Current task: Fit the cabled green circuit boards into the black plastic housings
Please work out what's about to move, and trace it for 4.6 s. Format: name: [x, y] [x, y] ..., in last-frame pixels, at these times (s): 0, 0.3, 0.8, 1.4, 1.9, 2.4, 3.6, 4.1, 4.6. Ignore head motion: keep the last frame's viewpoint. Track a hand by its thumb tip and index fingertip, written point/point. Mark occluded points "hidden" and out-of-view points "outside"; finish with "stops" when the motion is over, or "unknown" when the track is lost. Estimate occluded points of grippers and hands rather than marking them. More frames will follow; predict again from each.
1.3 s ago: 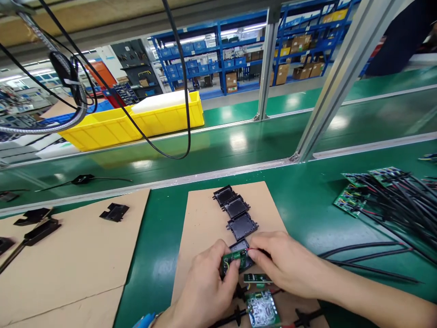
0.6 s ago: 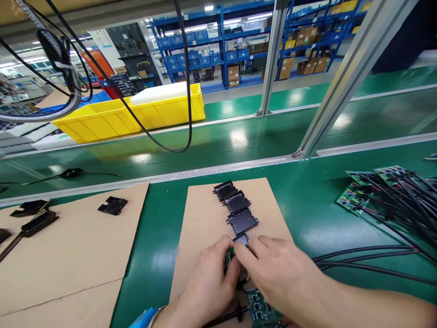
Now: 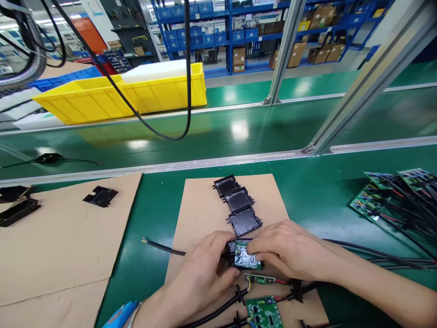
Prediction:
green circuit board with black cables: [247, 255] [242, 256] [239, 259] [239, 257] [241, 258] [241, 257] [243, 254] [248, 257] [250, 254]
black plastic housing: [236, 253] [237, 254] [238, 255] [237, 255] [242, 256] [242, 256] [243, 255] [249, 258] [250, 254]
left hand: [230, 270]/[237, 241] [230, 270]/[236, 241] [229, 270]/[236, 243] [218, 261]/[226, 263] [213, 266]/[224, 256] [215, 264]/[226, 250] [219, 250]/[225, 250] [218, 255]/[235, 253] [236, 268]/[253, 262]
right hand: [257, 252]/[252, 259] [253, 253]/[252, 258] [248, 256]/[247, 256] [248, 252]/[247, 257] [247, 248]/[247, 255] [247, 247]/[245, 254] [236, 257]/[242, 246] [245, 255]/[248, 243] [258, 271]/[250, 248]

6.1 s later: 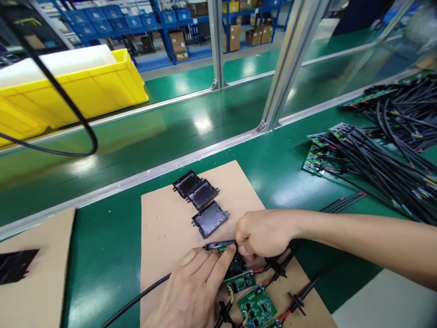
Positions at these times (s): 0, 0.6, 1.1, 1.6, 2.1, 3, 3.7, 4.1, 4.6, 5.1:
green circuit board with black cables: [229, 258] [232, 258] [227, 252] [228, 255] [226, 259] [217, 247] [214, 255] [130, 142] [141, 150] [137, 155]
black plastic housing: [227, 255] [231, 256] [227, 251] [228, 254] [226, 259] [216, 247] [217, 261] [131, 143] [141, 151] [137, 156]
black plastic housing: [210, 220] [210, 220] [210, 220] [210, 220] [210, 220] [210, 220] [210, 220] [210, 220] [220, 232] [218, 234]
left hand: [209, 282]/[235, 246] [210, 277]/[233, 246] [214, 280]/[238, 252] [211, 282]/[236, 248] [214, 279]/[236, 247] [217, 288]/[233, 246] [197, 269]/[197, 233] [133, 156]/[122, 135] [210, 258]/[216, 245] [122, 155]/[116, 152]
right hand: [246, 243]/[253, 259] [254, 252]/[244, 251] [255, 257]/[247, 255] [250, 250]/[247, 251] [248, 250]/[248, 252] [236, 266]/[222, 235] [243, 258]/[220, 219] [241, 104]/[233, 102] [237, 229]/[233, 228] [235, 221]/[230, 222]

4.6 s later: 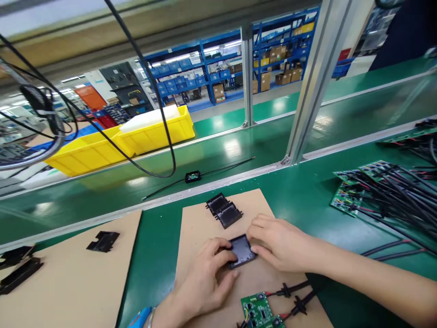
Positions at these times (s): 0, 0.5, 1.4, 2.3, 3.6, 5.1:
green circuit board with black cables: [193, 176] [184, 177] [146, 197] stops
black plastic housing: [193, 177] [184, 178] [146, 198] stops
black plastic housing: [241, 251] [239, 252] [249, 273] [233, 256] [235, 272] [242, 276]
green circuit board with black cables: [257, 310] [257, 310] [257, 310] [230, 278] [234, 279] [240, 279]
left hand: [231, 268]/[237, 260] [175, 176]/[171, 174] [239, 279]/[242, 260] [234, 278]/[231, 280] [240, 294]/[235, 258] [216, 274]/[221, 284]
right hand: [256, 247]/[253, 247] [255, 242]/[250, 242] [258, 270]/[258, 271] [249, 271]/[237, 266] [244, 270]/[241, 271] [228, 277]/[228, 257]

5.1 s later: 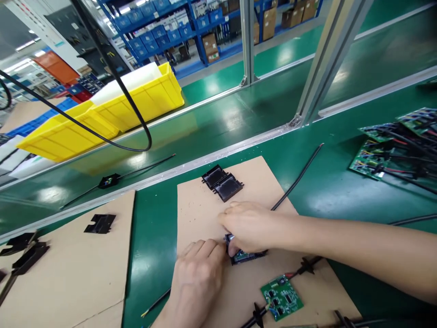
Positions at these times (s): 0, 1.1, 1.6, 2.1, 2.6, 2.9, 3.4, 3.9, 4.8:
black plastic housing: [244, 250] [248, 243] [246, 246] [245, 245] [246, 244] [244, 250] [177, 136] [119, 170] [119, 170]
black plastic housing: [228, 188] [228, 188] [228, 188] [228, 188] [228, 188] [228, 188] [228, 188] [228, 193] [233, 234]
green circuit board with black cables: [242, 252] [246, 240] [245, 245] [244, 239] [244, 239] [245, 250] [177, 135] [119, 169] [119, 169]
green circuit board with black cables: [281, 297] [281, 297] [281, 297] [281, 297] [281, 297] [281, 297] [281, 297] [277, 286] [241, 261]
left hand: [216, 249]/[223, 258] [238, 261]/[251, 249] [240, 264]/[251, 258] [254, 274]/[255, 244] [244, 274]/[254, 240] [245, 265]/[248, 228] [182, 145]/[180, 132] [232, 210]/[234, 201] [244, 278]/[237, 278]
right hand: [230, 250]/[229, 231] [266, 257]/[252, 225] [271, 242]/[269, 253] [266, 248]/[269, 252] [266, 238]/[270, 248] [269, 245]/[268, 247] [276, 103]/[267, 98] [303, 300]/[292, 288] [250, 279]/[236, 265]

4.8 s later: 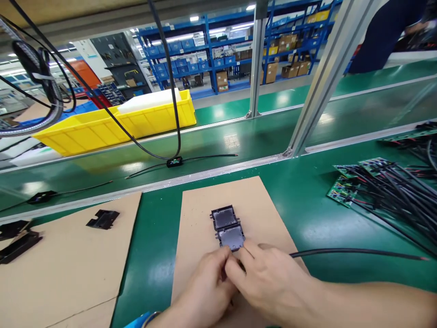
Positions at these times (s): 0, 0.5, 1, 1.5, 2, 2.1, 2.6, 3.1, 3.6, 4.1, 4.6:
black plastic housing: [231, 239] [222, 240] [228, 243] [228, 250] [231, 252] [231, 252] [229, 253] [233, 253] [233, 255] [237, 257] [235, 248]
green circuit board with black cables: [236, 266] [231, 243] [230, 243] [230, 251] [230, 256] [229, 255] [230, 255] [232, 256] [232, 258] [236, 259] [235, 248]
left hand: [239, 277]/[233, 276] [223, 257]/[222, 233] [223, 262]/[222, 234] [226, 268]/[227, 243] [228, 273]/[226, 245] [229, 273]/[225, 246] [233, 275]/[227, 244] [211, 259]/[218, 262] [211, 266]/[217, 254] [213, 262]/[218, 257] [229, 273]/[237, 260]
right hand: [244, 278]/[233, 265] [231, 236]/[235, 237] [230, 237]/[233, 242] [234, 246]/[238, 252] [239, 250]/[236, 252] [237, 251]/[240, 252] [242, 250]/[240, 252] [239, 250]/[240, 254] [235, 248]/[233, 252] [228, 259]/[226, 240] [246, 272]/[243, 244]

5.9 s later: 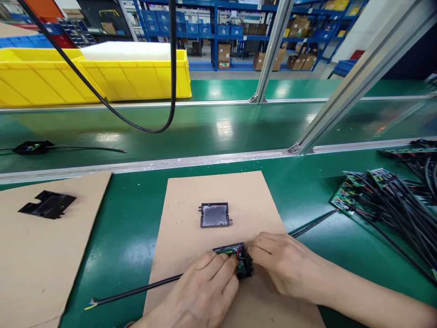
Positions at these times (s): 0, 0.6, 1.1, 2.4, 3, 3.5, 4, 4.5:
black plastic housing: [234, 261] [236, 259] [238, 262] [161, 138] stops
black plastic housing: [214, 215] [214, 215] [214, 215] [245, 274] [234, 300] [233, 290] [231, 288] [233, 286]
green circuit board with black cables: [234, 258] [236, 253] [238, 257] [161, 137] stops
green circuit board with black cables: outside outside outside outside [251, 310] [236, 288] [228, 291] [227, 287]
left hand: [230, 286]/[236, 277] [219, 292]/[242, 258] [220, 293]/[242, 264] [244, 298]/[246, 250] [241, 291]/[244, 296] [226, 314]/[227, 271] [224, 307]/[229, 265] [202, 293]/[214, 289]
right hand: [268, 260]/[259, 272] [257, 265]/[252, 261] [255, 256]/[255, 265] outside [254, 297]/[237, 276] [246, 283]/[247, 287] [238, 281]/[236, 284] [238, 279]/[238, 287]

